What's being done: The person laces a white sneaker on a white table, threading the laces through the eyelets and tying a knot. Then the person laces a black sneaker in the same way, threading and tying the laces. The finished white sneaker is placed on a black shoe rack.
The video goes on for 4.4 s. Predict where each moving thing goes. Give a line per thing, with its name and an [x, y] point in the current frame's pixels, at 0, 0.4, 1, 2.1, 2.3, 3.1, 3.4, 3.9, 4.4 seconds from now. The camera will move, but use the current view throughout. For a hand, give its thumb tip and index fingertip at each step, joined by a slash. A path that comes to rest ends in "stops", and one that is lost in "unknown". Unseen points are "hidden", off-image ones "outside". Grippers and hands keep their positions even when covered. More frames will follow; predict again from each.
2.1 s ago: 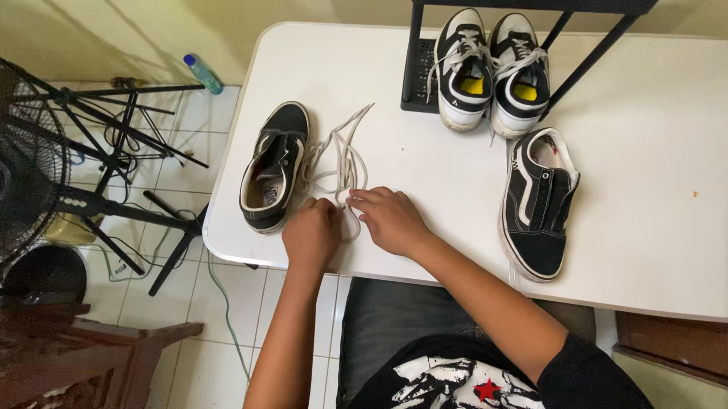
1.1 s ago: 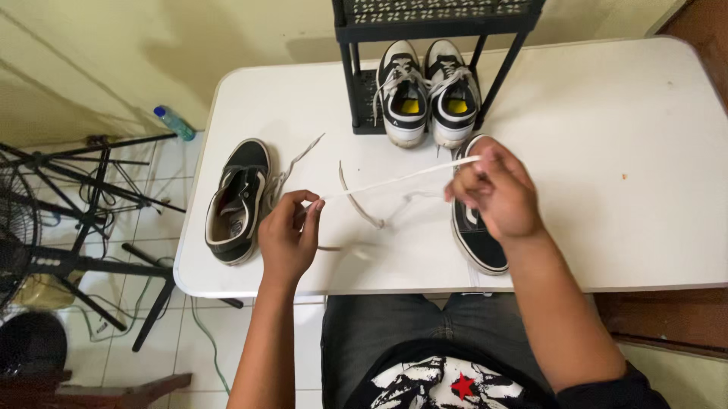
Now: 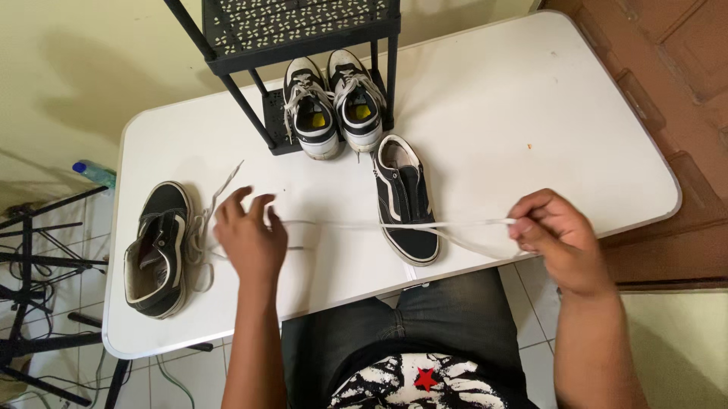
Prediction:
white shoelace: [392, 225] [330, 238] [346, 221] [317, 232] [317, 234] [317, 237] [293, 224] [314, 230] [313, 230]
black sneaker with white stripe: [406, 200] [406, 200] [406, 200] [405, 193] [404, 195] [407, 196] [383, 173] [405, 195] [404, 193]
left hand: [270, 212]/[270, 198] [391, 251]/[381, 253] [298, 230]/[284, 202] [395, 235]/[392, 218] [395, 232]/[393, 224] [396, 227]/[398, 229] [374, 207]/[376, 209] [389, 229]/[392, 230] [390, 228]/[390, 231]
right hand: [518, 221]/[517, 216] [416, 240]/[410, 232] [459, 231]/[457, 235] [401, 226]/[402, 227] [401, 224]/[402, 225] [409, 218]/[415, 217] [384, 200]/[389, 195] [401, 221]/[408, 222] [400, 219]/[405, 208]

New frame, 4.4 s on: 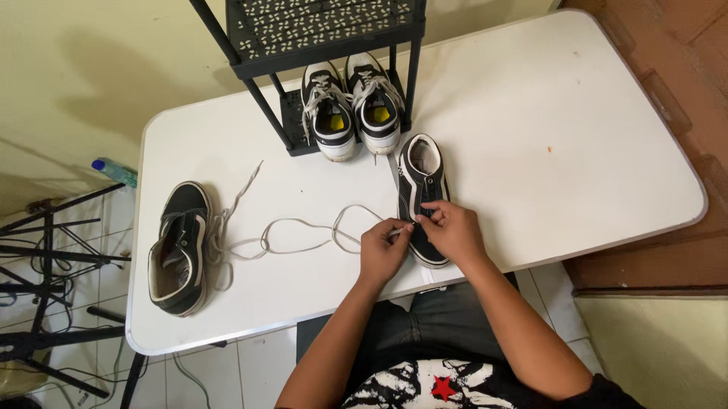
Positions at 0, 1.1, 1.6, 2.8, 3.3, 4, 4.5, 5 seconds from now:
right hand: [420, 221]/[425, 210] [420, 223]/[430, 218] [418, 222]/[430, 220] [419, 223]/[425, 201] [419, 224]/[422, 204] [430, 236]/[430, 230] [428, 243]/[425, 232] [427, 241]/[431, 211]

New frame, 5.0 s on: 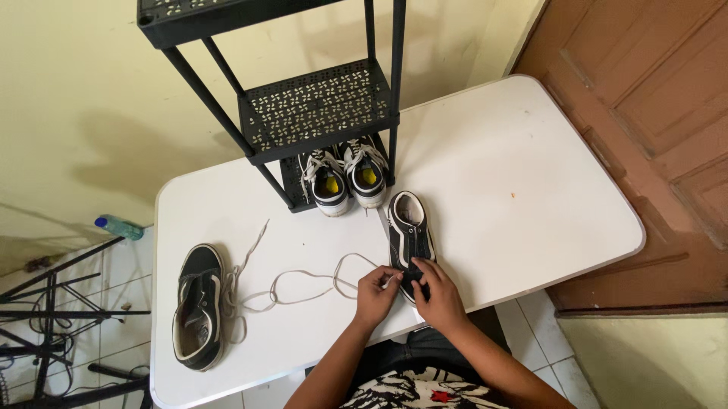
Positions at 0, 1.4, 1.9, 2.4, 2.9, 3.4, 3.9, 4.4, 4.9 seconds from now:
right hand: [415, 284]/[416, 257] [409, 279]/[413, 255] [406, 276]/[422, 256] [411, 272]/[417, 258] [415, 281]/[419, 256] [417, 282]/[416, 257] [422, 283]/[418, 264] [417, 275]/[419, 263] [422, 268]/[419, 259]

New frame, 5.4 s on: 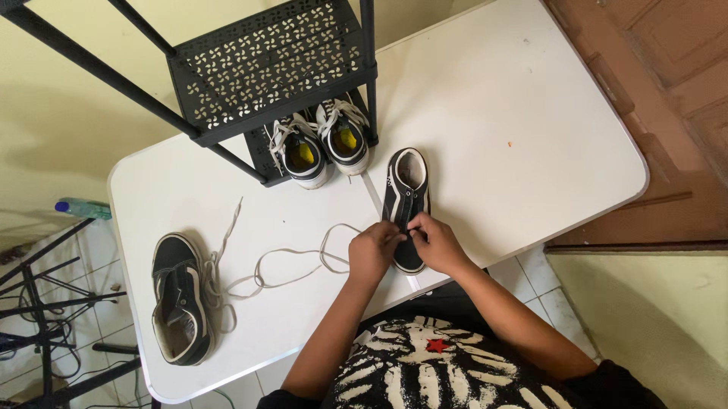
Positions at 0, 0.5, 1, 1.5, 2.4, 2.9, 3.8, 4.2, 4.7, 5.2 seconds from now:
left hand: [404, 235]/[395, 230] [400, 241]/[398, 234] [398, 242]/[394, 237] [397, 243]/[392, 237] [414, 243]/[412, 236] [416, 231]/[421, 227] [407, 237]/[402, 233] [407, 232]/[405, 229] stops
right hand: [412, 231]/[411, 227] [409, 236]/[412, 228] [412, 237]/[414, 219] [409, 242]/[420, 226] [420, 229]/[432, 213] [427, 228]/[427, 213] [425, 228]/[421, 223] stops

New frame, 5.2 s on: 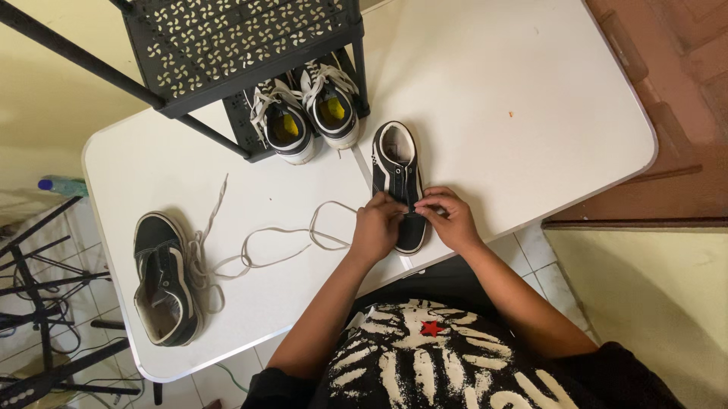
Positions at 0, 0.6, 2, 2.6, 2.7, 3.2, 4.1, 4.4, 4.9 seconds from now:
white shoelace: [312, 232] [313, 230] [346, 234] [344, 240] [343, 242] [413, 219] [416, 216] [423, 216] [400, 216]
black sneaker with white stripe: [398, 182] [397, 180] [400, 183] [400, 185] [401, 188] [396, 200] [403, 199] [406, 193] [401, 193]
left hand: [401, 216]/[406, 210] [399, 211]/[404, 208] [406, 220]/[404, 210] [407, 220]/[404, 210] [407, 220]/[403, 213] [402, 227]/[400, 220] [410, 244]/[399, 216] [415, 244]/[394, 209] [386, 223]/[371, 221]
right hand: [419, 210]/[418, 205] [417, 214]/[416, 204] [527, 145]/[532, 134] [420, 216]/[424, 209] [429, 215]/[433, 212] [519, 197]/[522, 196] [452, 225]/[446, 222] [527, 176]/[517, 179] [419, 219]/[424, 201]

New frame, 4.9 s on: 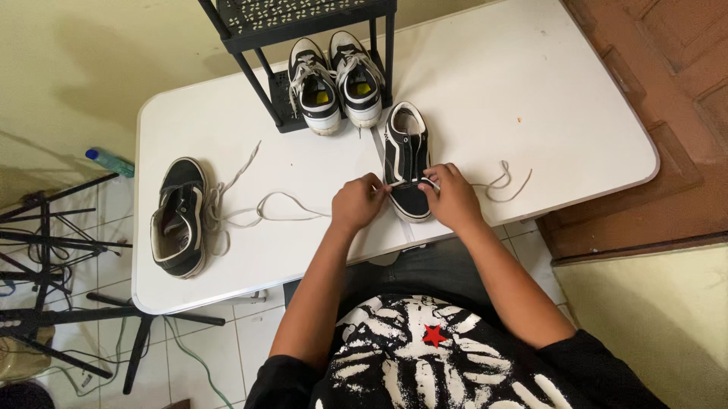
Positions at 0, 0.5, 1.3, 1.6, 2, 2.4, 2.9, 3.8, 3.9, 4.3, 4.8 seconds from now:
left hand: [390, 187]/[377, 188] [398, 187]/[391, 172] [412, 198]/[404, 173] [411, 198]/[402, 176] [412, 199]/[400, 183] [392, 187]/[385, 181] [273, 160]/[281, 166] [300, 165]/[282, 159] [328, 171]/[302, 155] [395, 186]/[397, 180] [364, 195]/[358, 194]
right hand: [421, 186]/[427, 171] [436, 187]/[425, 180] [422, 186]/[419, 171] [420, 186]/[422, 184] [432, 173]/[433, 172] [453, 175]/[455, 174] [500, 158]/[497, 148] [416, 190]/[426, 170] [415, 191]/[426, 171] [417, 192]/[427, 172] [419, 194]/[438, 179]

